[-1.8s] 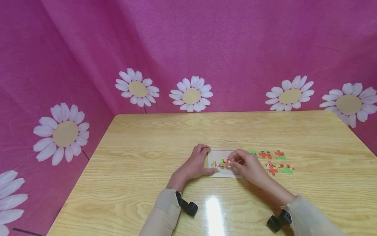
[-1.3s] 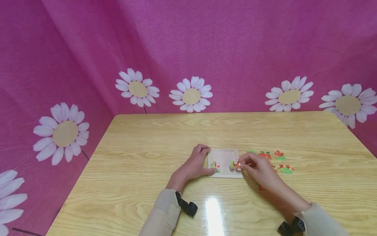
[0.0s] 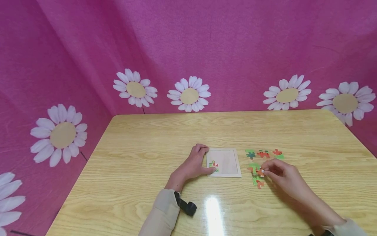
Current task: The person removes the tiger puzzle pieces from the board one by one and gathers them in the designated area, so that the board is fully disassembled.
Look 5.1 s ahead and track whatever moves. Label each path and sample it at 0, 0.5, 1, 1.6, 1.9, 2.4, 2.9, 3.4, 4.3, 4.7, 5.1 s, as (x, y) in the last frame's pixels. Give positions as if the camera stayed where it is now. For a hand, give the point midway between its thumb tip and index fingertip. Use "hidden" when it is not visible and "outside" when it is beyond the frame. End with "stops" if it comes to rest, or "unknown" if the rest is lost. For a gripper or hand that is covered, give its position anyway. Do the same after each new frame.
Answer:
orange, white and green puzzle piece: (258, 172) (267, 176) (273, 179) (274, 181) (274, 181) stops
right hand: (261, 168) (269, 172) (275, 175) (277, 175) (277, 175) (276, 175) (273, 173) (254, 168) (223, 163) (218, 163) (216, 163)

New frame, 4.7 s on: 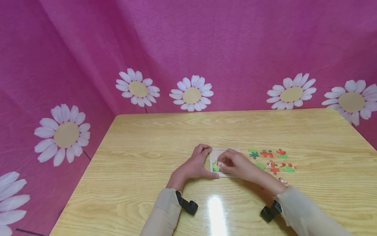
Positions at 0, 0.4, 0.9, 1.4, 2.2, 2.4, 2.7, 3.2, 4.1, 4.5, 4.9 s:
mostly green corner puzzle piece: (217, 167) (217, 166) (217, 167) (218, 166) (221, 165) (224, 165) (229, 165) (240, 166) (259, 169) (268, 172) (276, 176)
right hand: (220, 162) (219, 163) (219, 163) (220, 162) (224, 160) (226, 159) (231, 159) (241, 160) (259, 164) (269, 166) (277, 168)

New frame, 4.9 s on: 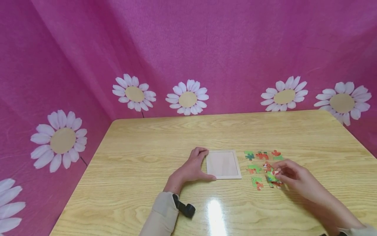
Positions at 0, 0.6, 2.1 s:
mostly green corner puzzle piece: (272, 176) (285, 179) (290, 182)
right hand: (272, 169) (284, 172) (287, 174)

